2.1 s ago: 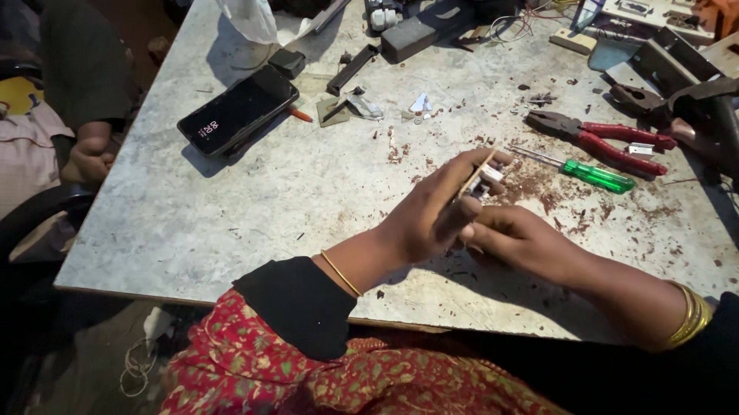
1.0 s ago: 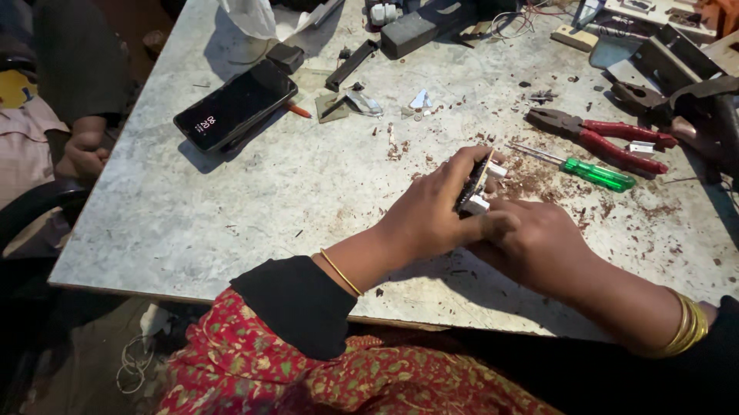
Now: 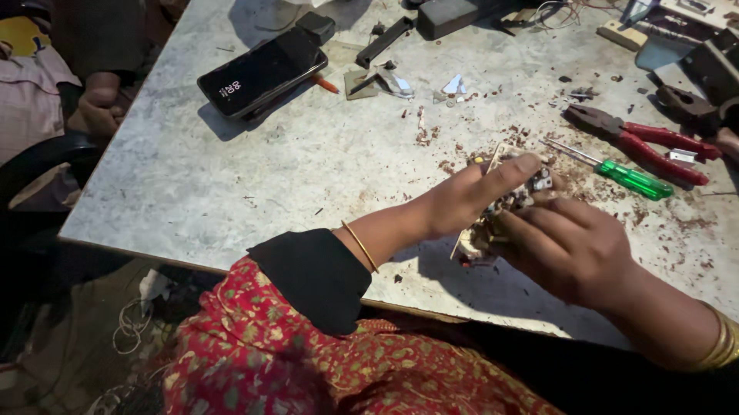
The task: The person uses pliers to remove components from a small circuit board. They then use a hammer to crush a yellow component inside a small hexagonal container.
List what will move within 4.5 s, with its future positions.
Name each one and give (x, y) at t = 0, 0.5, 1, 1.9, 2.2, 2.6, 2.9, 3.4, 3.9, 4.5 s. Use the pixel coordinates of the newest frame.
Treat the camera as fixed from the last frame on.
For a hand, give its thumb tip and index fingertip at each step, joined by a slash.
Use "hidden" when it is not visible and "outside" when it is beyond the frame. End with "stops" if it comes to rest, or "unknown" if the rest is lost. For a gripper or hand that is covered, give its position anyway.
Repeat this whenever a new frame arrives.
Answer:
small circuit board: (487, 210) (501, 177) (498, 186) (503, 176) (506, 177) (508, 180) (507, 160) (504, 153) (510, 143) (496, 145)
small yellow transformer component: hidden hidden (497, 221) hidden hidden hidden hidden hidden hidden (511, 182)
left hand: (523, 163)/(552, 179) (518, 196)/(530, 139) (524, 192)/(515, 145) (532, 215)/(530, 137) (530, 224)/(530, 137) (531, 227)/(526, 133) (540, 182)/(520, 123) (544, 173)/(517, 109) (535, 175)/(518, 102) (524, 160)/(528, 110)
right hand: (500, 244)/(504, 216) (512, 220)/(501, 218) (503, 236)/(513, 217) (502, 233)/(501, 218) (508, 225)/(511, 198) (506, 228)/(507, 212) (501, 225)/(508, 211) (499, 220)/(507, 213) (499, 214)/(507, 208) (508, 197)/(516, 158)

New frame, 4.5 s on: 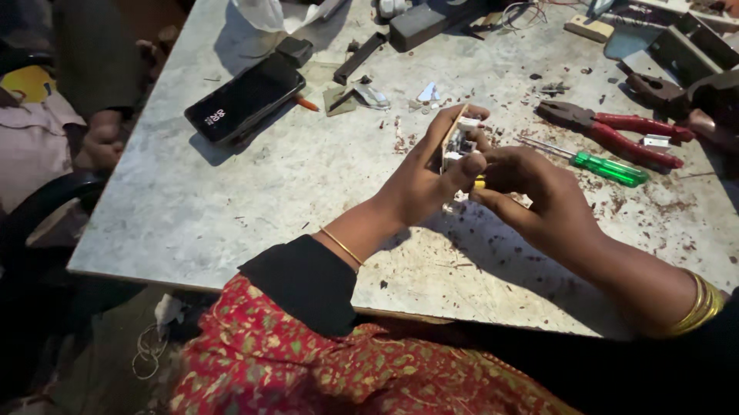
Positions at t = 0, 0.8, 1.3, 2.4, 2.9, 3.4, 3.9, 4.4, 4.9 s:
small circuit board: (460, 150) (429, 161) (427, 110) (443, 157) (460, 178) (473, 176) (479, 180) (473, 188) (496, 263)
red-handled pliers: (600, 127) (597, 123) (598, 88) (495, 229) (521, 220) stops
small yellow transformer component: (478, 183) (439, 157) hidden (447, 190) (470, 205) (483, 220) hidden hidden hidden
left hand: (479, 162)/(486, 114) (421, 101)/(443, 122) (466, 155)/(426, 52) (443, 137)/(476, 108) (473, 174)/(491, 122) (491, 212)/(491, 132) (506, 228)/(490, 134) (503, 243)/(509, 141) (514, 243)/(538, 213)
right hand: (479, 198)/(482, 160) (629, 121)/(622, 110) (623, 85)/(614, 95) (511, 232)/(485, 199) (477, 238)/(472, 199) (474, 241)/(484, 201) (486, 238)/(495, 209) (491, 240)/(492, 214) (501, 277)/(480, 253)

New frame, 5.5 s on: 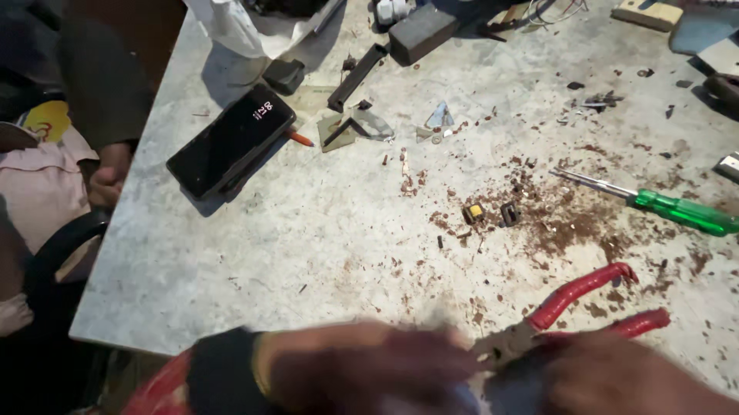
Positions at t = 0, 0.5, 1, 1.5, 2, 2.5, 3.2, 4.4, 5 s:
small circuit board: (445, 369) (379, 255) (396, 212) (416, 205) stops
red-handled pliers: (543, 332) (548, 368) (572, 314) (673, 230) (708, 246) stops
small yellow transformer component: hidden hidden hidden hidden (494, 280) (491, 270) (505, 279) (514, 283) (496, 284)
left hand: (419, 399)/(448, 381) (387, 243)/(381, 186) (400, 204)/(377, 158) (491, 281)/(489, 225) (500, 315)/(497, 262) (500, 300)/(508, 261) (501, 314)/(517, 265) (495, 306)/(499, 275) (490, 292)/(491, 273)
right hand: outside/(575, 395) (559, 409)/(535, 382) (599, 355)/(569, 327) (647, 264)/(646, 239) (505, 303)/(507, 270) (526, 299)/(522, 267) (535, 289)/(527, 279) (539, 299)/(521, 267) (706, 218)/(715, 170)

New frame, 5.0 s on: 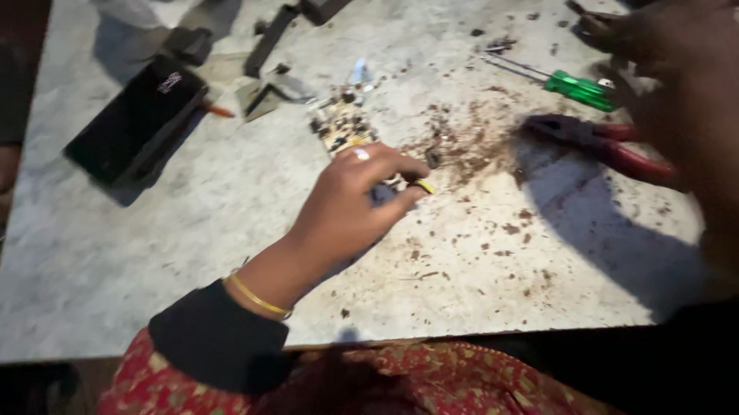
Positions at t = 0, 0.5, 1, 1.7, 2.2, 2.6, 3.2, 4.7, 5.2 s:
small yellow transformer component: (423, 186) (412, 199) (412, 196) (407, 192) (409, 190) (407, 189) (409, 195) (435, 212) (410, 229)
hexagonal metal container: hidden hidden hidden outside outside outside outside (470, 237) (453, 230)
metal claw hammer: hidden (725, 50) (725, 50) (725, 50) (725, 50) (723, 66) outside outside hidden
left hand: (418, 194)/(418, 175) (425, 212)/(424, 195) (414, 207)/(418, 193) (409, 207)/(413, 192) (410, 205)/(415, 185) (409, 204)/(414, 185) (409, 207)/(412, 191) (439, 226)/(444, 202) (440, 293)/(453, 177)
right hand: (595, 111)/(600, 66) (677, 77)/(735, 52) outside outside outside (714, 189)/outside outside (447, 304)/(469, 193) unknown

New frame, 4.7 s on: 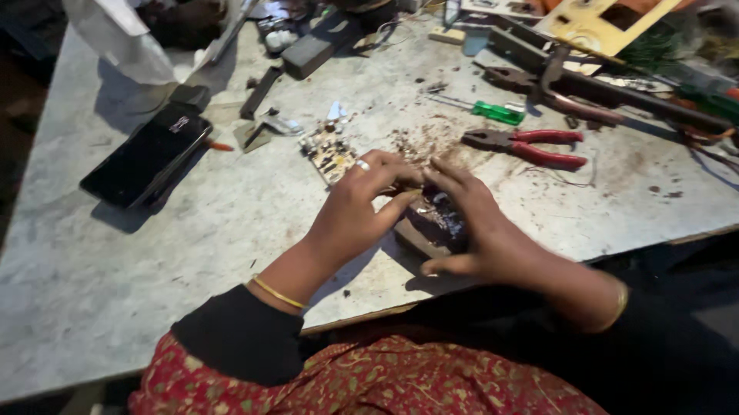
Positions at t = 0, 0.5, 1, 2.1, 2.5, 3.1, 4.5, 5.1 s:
small yellow transformer component: (411, 191) (393, 211) (406, 198) (371, 219) (371, 219) (371, 219) (389, 207) (397, 188)
hexagonal metal container: (436, 221) (421, 218) stops
metal claw hammer: (577, 83) hidden hidden (489, 155) (500, 188) (492, 172) (468, 93) (452, 87)
left hand: (416, 200)/(417, 181) (424, 259)/(420, 166) (423, 216)/(415, 178) (401, 185)/(393, 152) (399, 219)/(403, 198) (357, 164)/(394, 136) (405, 213)/(407, 184) (402, 187)/(401, 180)

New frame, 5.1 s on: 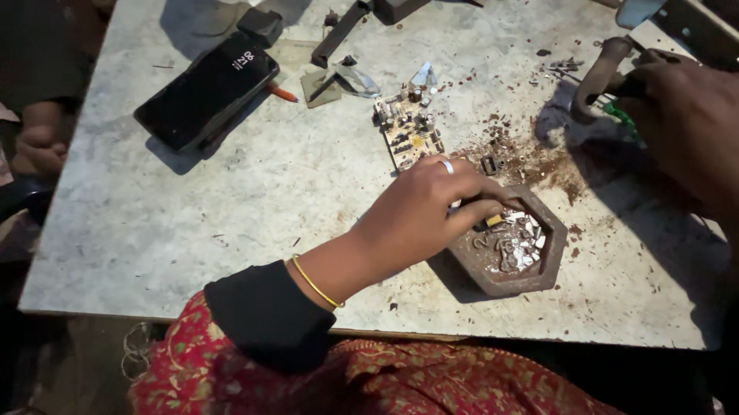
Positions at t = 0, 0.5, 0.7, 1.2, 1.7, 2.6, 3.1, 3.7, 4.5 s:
small yellow transformer component: (491, 220) (494, 225) (490, 228) (483, 224) (484, 232) (481, 239) (484, 241) (480, 233) (485, 185)
metal claw hammer: (606, 81) (594, 170) (611, 194) (615, 254) (541, 234) (678, 223) (575, 211) (671, 171) (687, 94)
left hand: (496, 213)/(496, 201) (488, 233)/(489, 208) (482, 233)/(487, 202) (475, 216)/(483, 201) (479, 217)/(484, 207) (475, 226)/(483, 214) (473, 224)/(480, 212) (478, 220)/(484, 205) (477, 187)/(479, 165)
right hand: (625, 106)/(632, 85) (601, 207)/(608, 139) (609, 230)/(609, 168) (621, 293)/(620, 218) (568, 273)/(562, 211) (588, 285)/(570, 252) (564, 270)/(564, 242) (648, 204)/(646, 180) (501, 223)/(509, 167)

